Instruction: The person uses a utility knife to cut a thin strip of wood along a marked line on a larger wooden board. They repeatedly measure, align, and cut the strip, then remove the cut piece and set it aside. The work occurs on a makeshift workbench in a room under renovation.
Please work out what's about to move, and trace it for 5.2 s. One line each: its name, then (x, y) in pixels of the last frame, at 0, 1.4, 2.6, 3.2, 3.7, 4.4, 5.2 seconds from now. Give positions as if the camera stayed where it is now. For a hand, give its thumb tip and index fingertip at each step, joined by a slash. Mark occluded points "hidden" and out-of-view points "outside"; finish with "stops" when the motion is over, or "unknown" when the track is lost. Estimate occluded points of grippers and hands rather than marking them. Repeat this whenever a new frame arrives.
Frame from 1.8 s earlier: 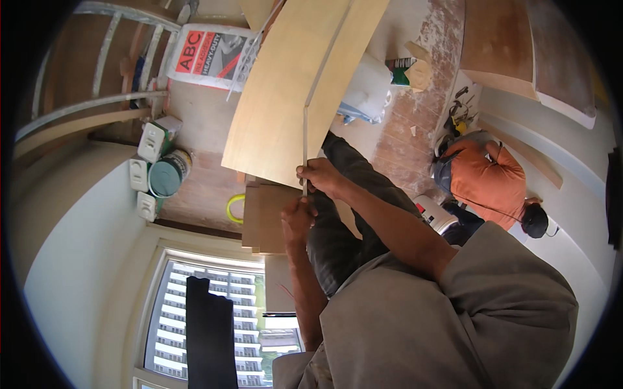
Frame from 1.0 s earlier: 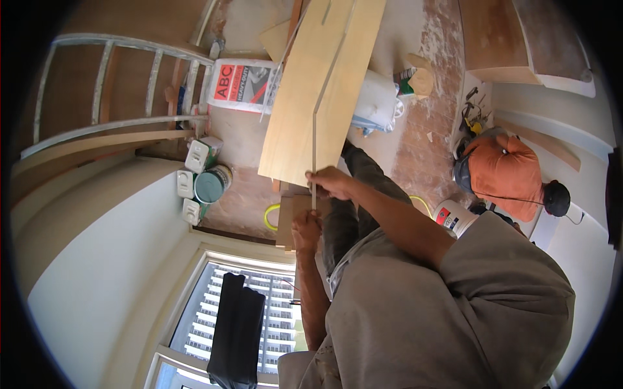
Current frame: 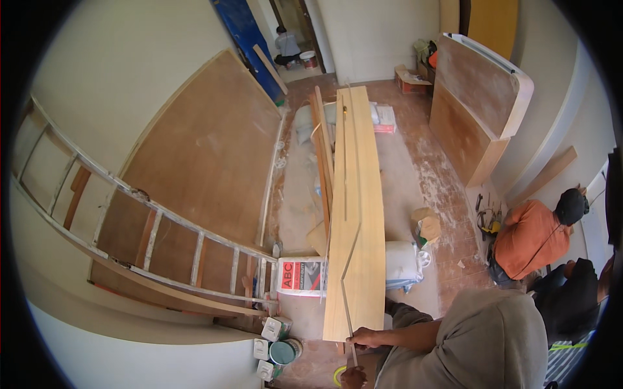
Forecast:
long thin strip with red wire: (350, 255) (352, 291) (347, 313) (343, 312) (349, 309) (349, 305) (328, 296)
left hand: (363, 362)/(360, 359) (358, 388)/outside outside outside outside outside outside
right hand: (344, 341)/(351, 344) (350, 382)/(355, 383) (352, 385)/(356, 386) (353, 386)/(354, 387) (351, 384)/(355, 386) (352, 386)/(361, 388) (319, 361)/(311, 358)

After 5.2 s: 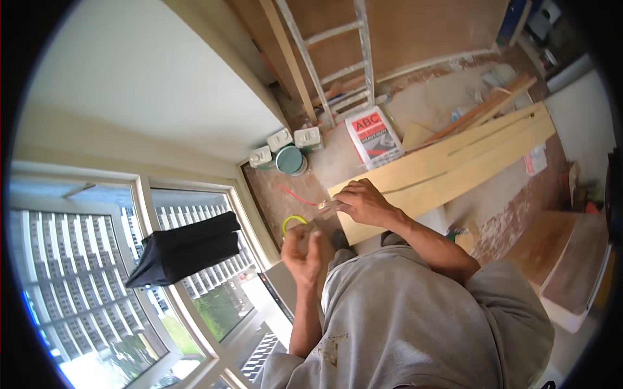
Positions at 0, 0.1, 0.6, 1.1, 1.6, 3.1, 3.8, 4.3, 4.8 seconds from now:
long thin strip with red wire: (414, 185) (422, 185) (454, 185) (474, 171) (471, 176) (451, 196) (447, 204) (432, 197) (439, 200)
left hand: (310, 232)/(301, 228) (345, 212)/(333, 206) (378, 215)/(364, 204) (398, 211)/(395, 199) (406, 215)/(408, 200) (382, 222)/(387, 215) (380, 213)/(385, 212) (377, 221)/(375, 207) (353, 222)/(353, 217)
right hand: (338, 210)/(336, 201) (348, 205)/(346, 198) (379, 217)/(372, 210) (395, 220)/(384, 214) (403, 226)/(396, 221) (361, 226)/(361, 219) (371, 221)/(361, 210) (366, 231)/(354, 222) (403, 234)/(406, 237)

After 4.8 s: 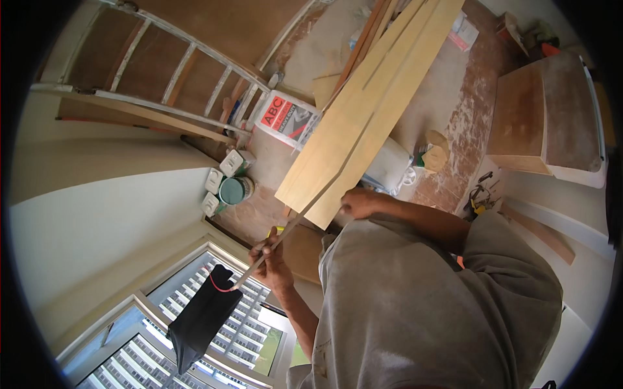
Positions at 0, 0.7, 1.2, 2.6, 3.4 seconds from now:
long thin strip with red wire: (344, 167) (343, 160) (343, 160) (326, 177) (354, 154)
left hand: (267, 248)/(266, 243) (256, 273)/(254, 269) (263, 284)/(261, 278) (272, 275)/(267, 267) (274, 245)/(272, 244)
right hand: (342, 211)/(349, 209) (336, 168)/(333, 175) (329, 187)/(326, 189) (305, 210)/(302, 216) (409, 241)/(411, 248)

